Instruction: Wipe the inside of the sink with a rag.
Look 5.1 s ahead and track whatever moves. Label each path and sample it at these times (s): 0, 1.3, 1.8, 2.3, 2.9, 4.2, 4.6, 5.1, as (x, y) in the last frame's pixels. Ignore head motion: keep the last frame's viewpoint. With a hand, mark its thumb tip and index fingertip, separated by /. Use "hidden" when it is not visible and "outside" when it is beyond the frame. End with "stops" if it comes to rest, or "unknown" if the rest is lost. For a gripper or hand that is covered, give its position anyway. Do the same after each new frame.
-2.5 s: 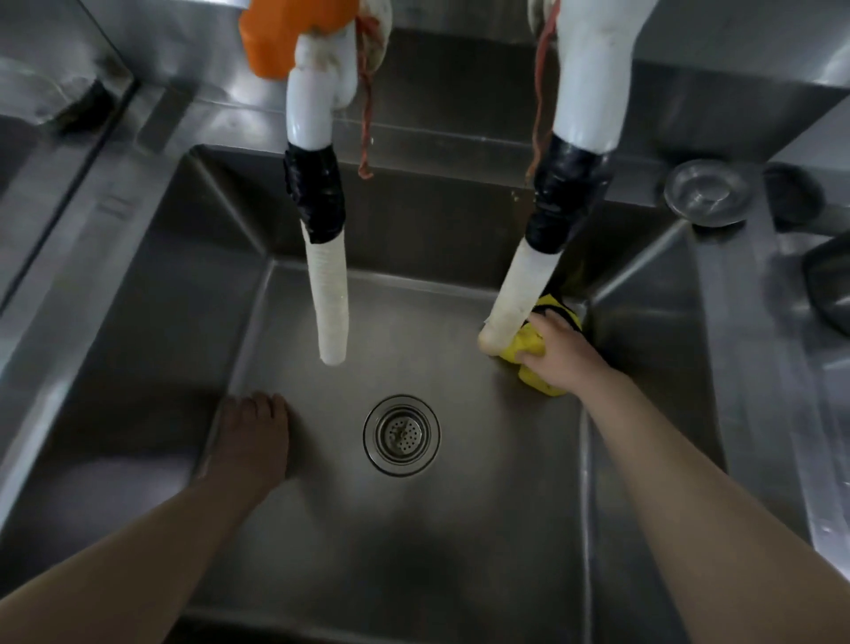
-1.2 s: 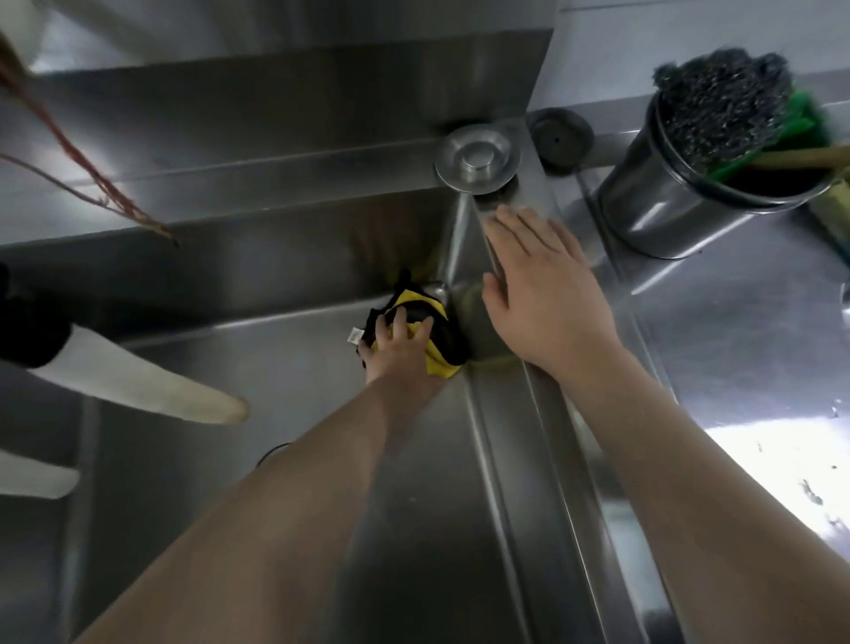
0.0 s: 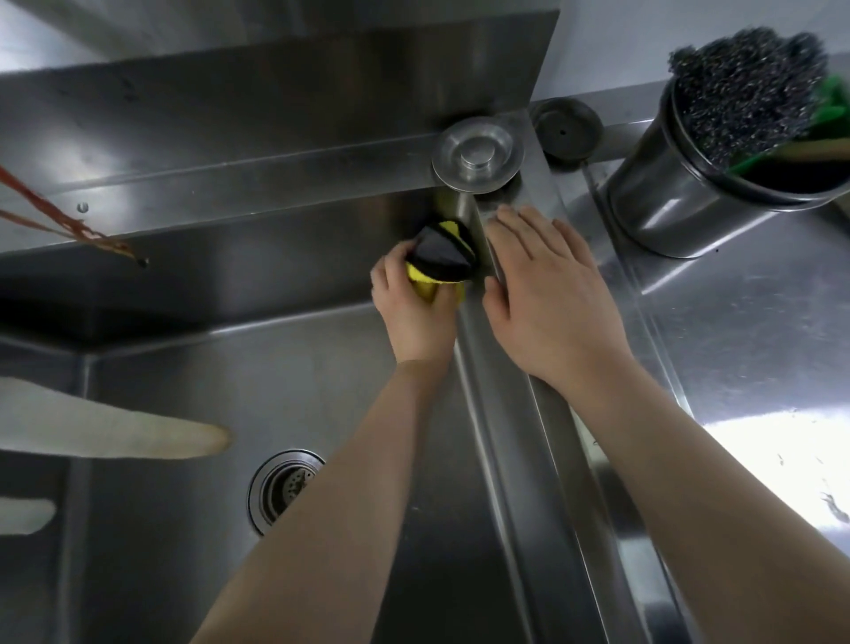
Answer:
yellow rag with black trim: (441, 258) (456, 283) (456, 324) (465, 350) (477, 387) (496, 430) (520, 441) (527, 446)
left hand: (450, 285)/(421, 248) (477, 280)/(480, 272) (474, 325)/(460, 315) (470, 346)/(467, 333) (495, 401)/(482, 390) (428, 407)/(504, 397) (521, 455)/(506, 388) (512, 427)/(531, 421)
right hand: (493, 274)/(498, 217) (482, 258)/(501, 209) (488, 262)/(496, 215) (489, 262)/(496, 211) (481, 261)/(495, 212) (549, 292)/(540, 245) (531, 341)/(530, 295) (533, 335)/(529, 303)

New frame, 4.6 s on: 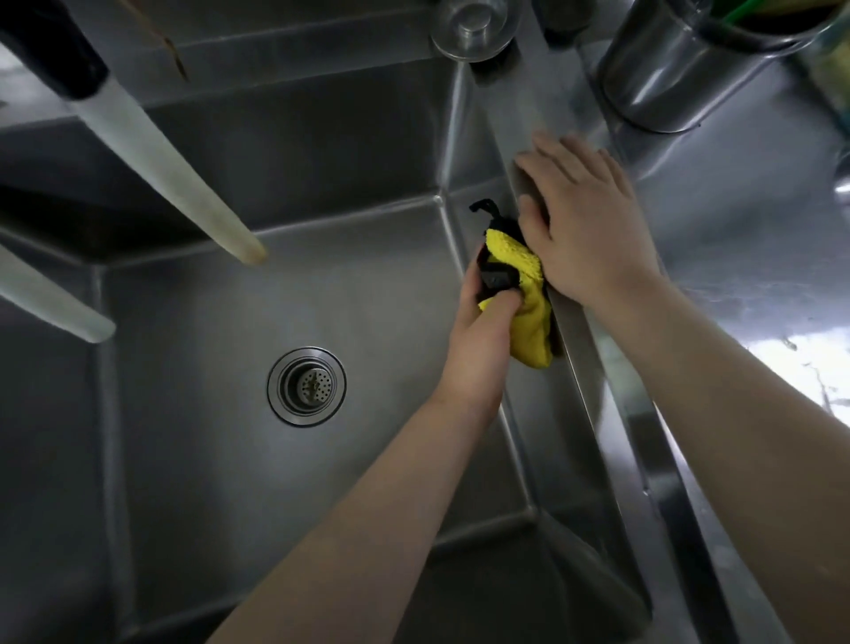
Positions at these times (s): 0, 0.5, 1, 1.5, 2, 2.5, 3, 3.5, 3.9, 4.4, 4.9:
yellow rag with black trim: (518, 289) (524, 293) (506, 333) (493, 339) (519, 375) (535, 379) (511, 393) (534, 419) (581, 464) (540, 465) (539, 485)
left hand: (519, 296)/(505, 247) (511, 275)/(528, 273) (507, 331)/(496, 318) (486, 334)/(490, 327) (507, 358)/(517, 343) (535, 371)/(523, 353) (508, 391)/(519, 390) (524, 400)/(534, 390) (574, 443)/(589, 424) (531, 451)/(543, 449) (530, 447)/(534, 452)

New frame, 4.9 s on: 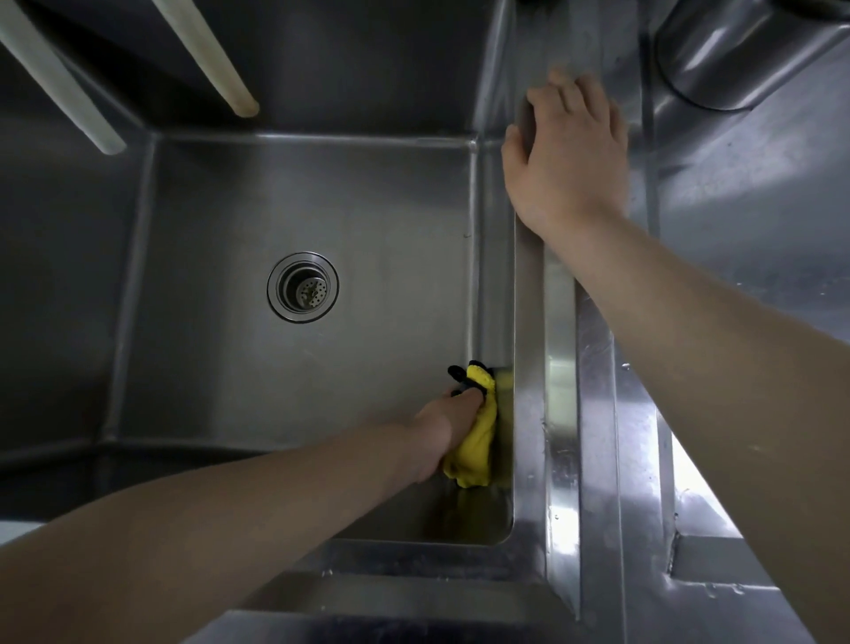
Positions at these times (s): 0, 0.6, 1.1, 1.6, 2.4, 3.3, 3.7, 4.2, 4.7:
yellow rag with black trim: (475, 425) (491, 465) (467, 390) (458, 237) (432, 397) (423, 427) (426, 422) (376, 483) (260, 595)
left hand: (477, 388)/(483, 398) (504, 426)/(508, 436) (463, 421)/(472, 373) (458, 261)/(464, 225) (404, 413)/(438, 396) (426, 428)/(425, 399) (448, 405)/(442, 394) (379, 353)/(412, 387) (48, 427)/(241, 396)
right hand: (519, 125)/(536, 93) (518, 125)/(537, 95) (519, 125)/(535, 97) (516, 129)/(536, 96) (506, 131)/(536, 100) (561, 123)/(556, 91) (505, 264)/(490, 236) (414, 381)/(396, 359) (353, 359)/(373, 387)

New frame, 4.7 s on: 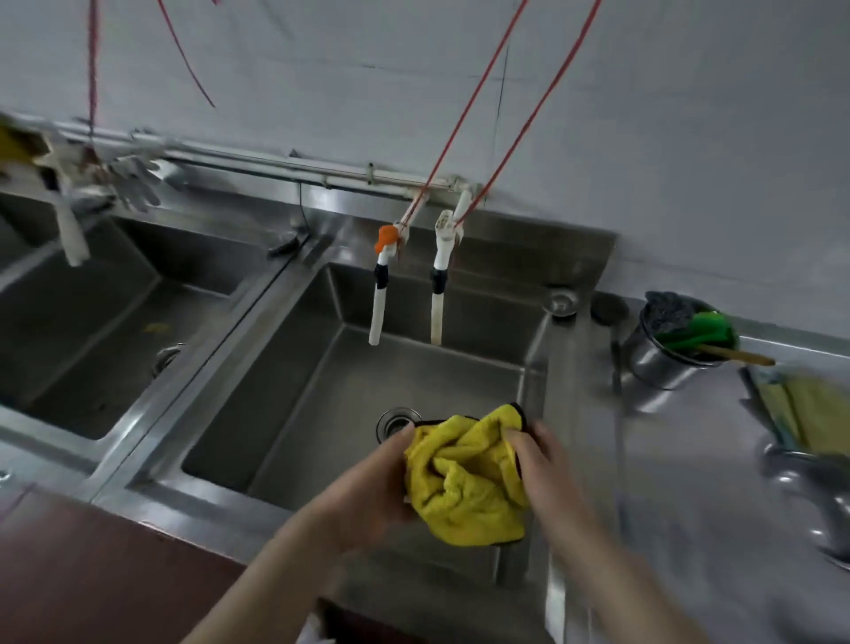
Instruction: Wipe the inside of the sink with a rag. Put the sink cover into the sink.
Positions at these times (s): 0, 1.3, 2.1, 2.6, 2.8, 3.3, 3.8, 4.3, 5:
yellow rag with black trim: (466, 478) (233, 384) (65, 231) (105, 336) (138, 390) (184, 405) stops
left hand: (421, 424)/(447, 439) (215, 320)/(237, 327) outside/(7, 131) (30, 298)/(50, 299) (83, 346)/(91, 348) (146, 363)/(145, 351) (219, 374)/(217, 383) (338, 378)/(353, 376) (420, 377)/(431, 378)
right hand: (500, 423)/(498, 437) (198, 306)/(218, 317) (73, 164)/(61, 163) (104, 312)/(101, 310) (127, 366)/(120, 359) (188, 348)/(189, 333) (281, 378)/(263, 379) (437, 380)/(423, 378) (564, 303)/(563, 304)

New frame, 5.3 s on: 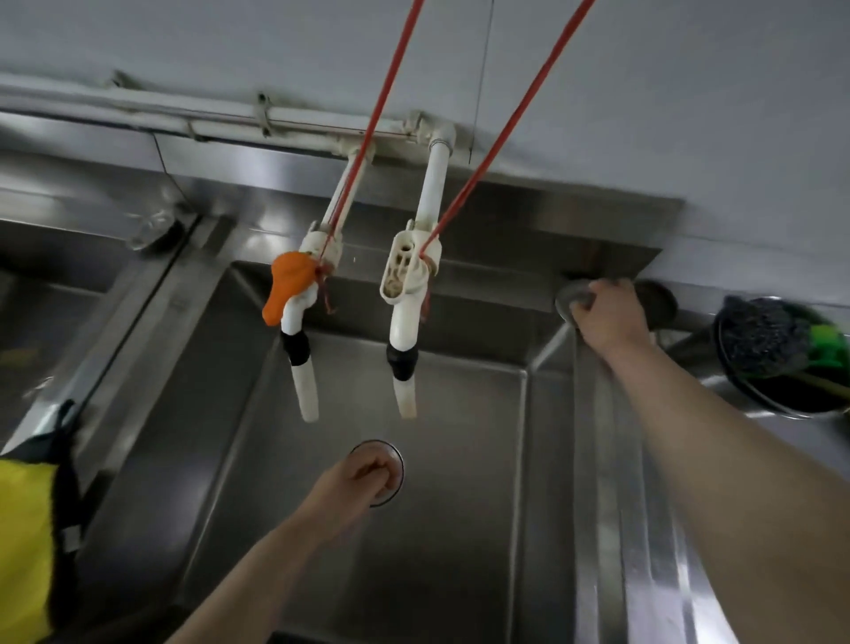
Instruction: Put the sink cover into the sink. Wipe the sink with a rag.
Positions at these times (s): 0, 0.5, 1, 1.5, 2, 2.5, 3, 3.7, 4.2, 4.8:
yellow rag with black trim: (32, 538) (32, 538) (32, 538) (32, 538) (32, 538) (32, 538) (32, 538) (12, 537) (34, 530) (252, 517)
round metal sink cover: (579, 301) (569, 305) (468, 394) (389, 469) (379, 469) (383, 470) (367, 473) (372, 468) stops
left hand: (384, 478)/(397, 484) (359, 493)/(378, 498) (306, 528)/(323, 533) (264, 561)/(272, 570) (260, 549)/(266, 553) (254, 558)/(263, 560) (228, 574)/(239, 577) (80, 581)/(28, 514) (7, 573)/(13, 544) (206, 499)/(210, 480)
right hand: (578, 301)/(593, 291) (571, 304)/(579, 299) (458, 394)/(467, 388) (382, 477)/(391, 464) (368, 472)/(374, 460) (372, 468)/(374, 463) (343, 475)/(345, 472) (312, 549)/(289, 555) (303, 561)/(282, 566) (359, 557)/(346, 553)

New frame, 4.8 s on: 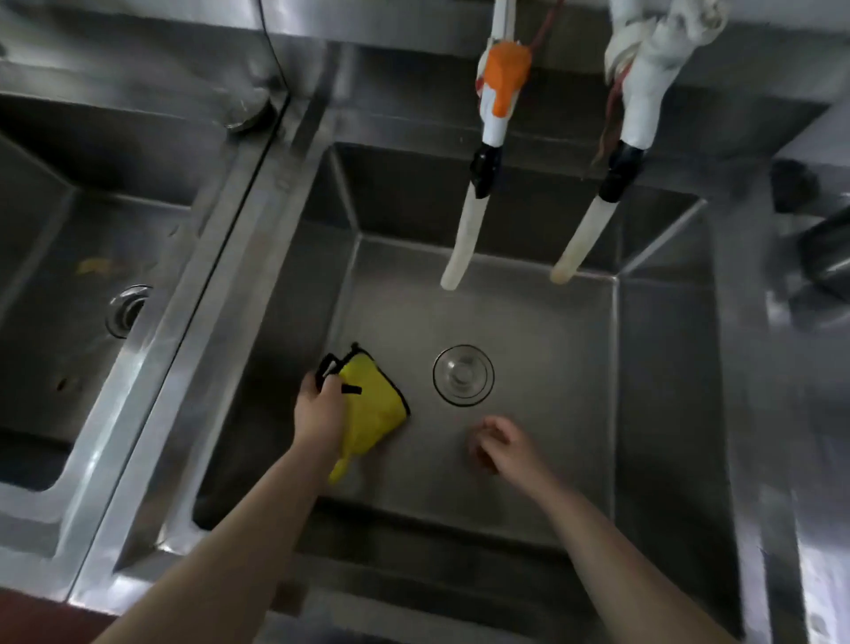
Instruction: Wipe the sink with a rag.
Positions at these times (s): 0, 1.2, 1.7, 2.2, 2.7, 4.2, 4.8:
yellow rag with black trim: (364, 405) (454, 374) (494, 430) (557, 313) (580, 293) (549, 419) (427, 478)
left hand: (332, 378)/(327, 364) (465, 408)/(475, 391) (480, 473)/(510, 433) (565, 349)/(558, 322) (601, 307)/(595, 282) (541, 412)/(537, 379) (388, 457)/(441, 435)
right hand: (481, 436)/(471, 431) (546, 419)/(535, 409) (566, 387)/(557, 381) (610, 370)/(621, 359) (636, 347)/(650, 349) (590, 419)/(589, 416) (459, 430)/(444, 424)

